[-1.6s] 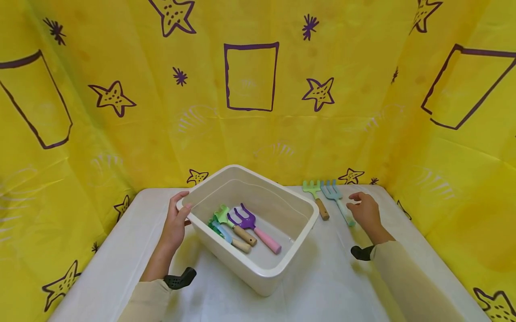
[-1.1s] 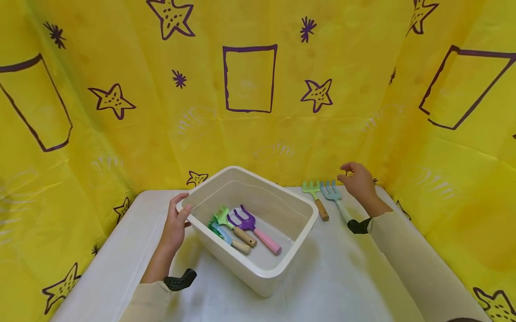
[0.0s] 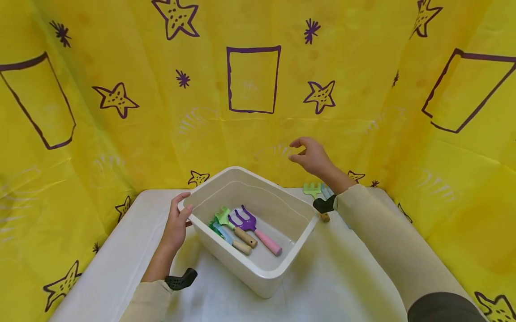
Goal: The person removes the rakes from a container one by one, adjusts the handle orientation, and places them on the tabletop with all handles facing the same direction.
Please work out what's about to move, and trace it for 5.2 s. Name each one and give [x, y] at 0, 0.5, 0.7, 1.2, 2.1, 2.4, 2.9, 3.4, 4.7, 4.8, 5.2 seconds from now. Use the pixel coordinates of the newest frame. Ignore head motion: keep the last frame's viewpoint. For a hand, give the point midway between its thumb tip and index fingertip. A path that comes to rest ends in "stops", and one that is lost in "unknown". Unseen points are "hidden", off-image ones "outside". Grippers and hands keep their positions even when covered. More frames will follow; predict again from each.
light green rake with wooden handle: [235, 228] [235, 228] [235, 228] [235, 228] [235, 228] [235, 228] [235, 228] [234, 227] [235, 210] [236, 209] [239, 208]
right hand: [287, 152] [263, 160] [255, 165] [238, 175] [226, 215] [228, 228] [229, 239] [230, 242] [231, 213] [234, 207] [240, 201]

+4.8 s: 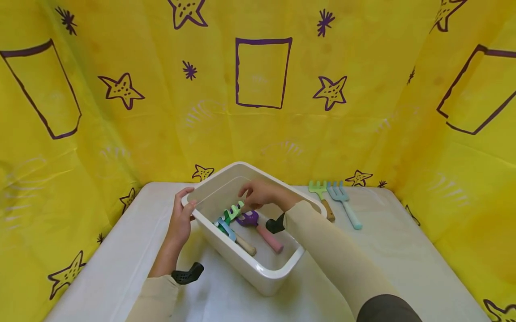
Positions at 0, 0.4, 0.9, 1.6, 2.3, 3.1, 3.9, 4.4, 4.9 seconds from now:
light green rake with wooden handle: [241, 206] [245, 205] [244, 191] [254, 176] [278, 165] [310, 168] [338, 186] [356, 197] [368, 204]
right hand: [239, 204] [245, 198] [249, 177] [269, 164] [301, 159] [333, 171] [358, 195] [373, 208] [381, 215]

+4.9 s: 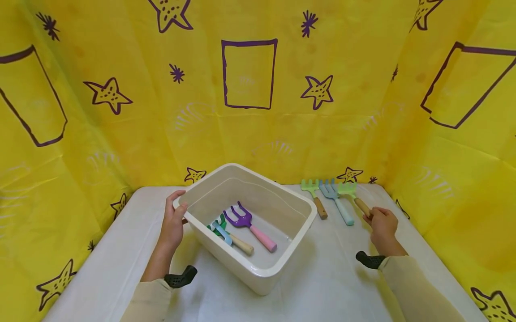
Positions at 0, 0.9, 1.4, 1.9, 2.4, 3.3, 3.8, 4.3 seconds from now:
right hand: [371, 210] [372, 217] [370, 216] [369, 216] [367, 204] [344, 164] [318, 151] [287, 147]

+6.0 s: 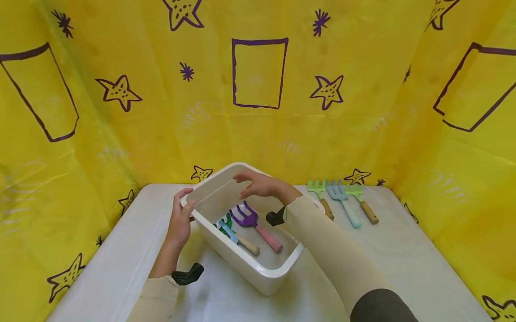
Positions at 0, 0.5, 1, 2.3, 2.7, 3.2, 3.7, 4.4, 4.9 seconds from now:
purple rake with pink handle: [256, 227] [256, 227] [256, 227] [248, 219] [250, 213] [248, 216] [247, 212] [248, 199] [260, 186]
right hand: [233, 188] [236, 213] [238, 225] [235, 223] [240, 216] [241, 222] [241, 218] [242, 205] [257, 194]

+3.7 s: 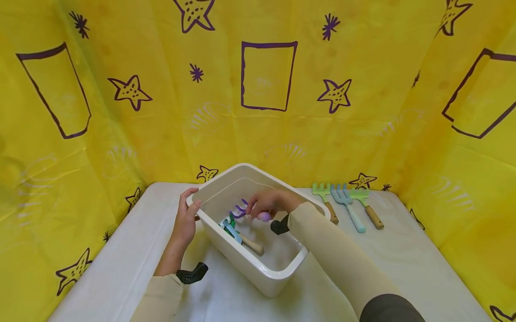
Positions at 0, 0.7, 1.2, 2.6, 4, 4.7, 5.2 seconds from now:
purple rake with pink handle: [252, 213] [254, 199] [267, 187] [319, 180] [371, 205] [395, 219] [401, 227]
right hand: [246, 218] [248, 205] [263, 195] [317, 187] [369, 210] [395, 226] [407, 236]

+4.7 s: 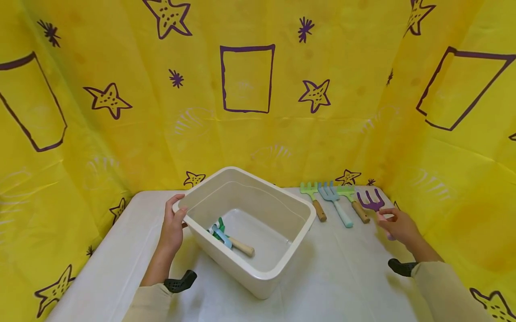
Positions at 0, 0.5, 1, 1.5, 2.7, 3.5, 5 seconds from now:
purple rake with pink handle: [378, 213] [385, 220] [386, 222] [386, 223] [381, 213] stops
right hand: [379, 219] [390, 228] [393, 238] [396, 245] [398, 236] [395, 235] [388, 214]

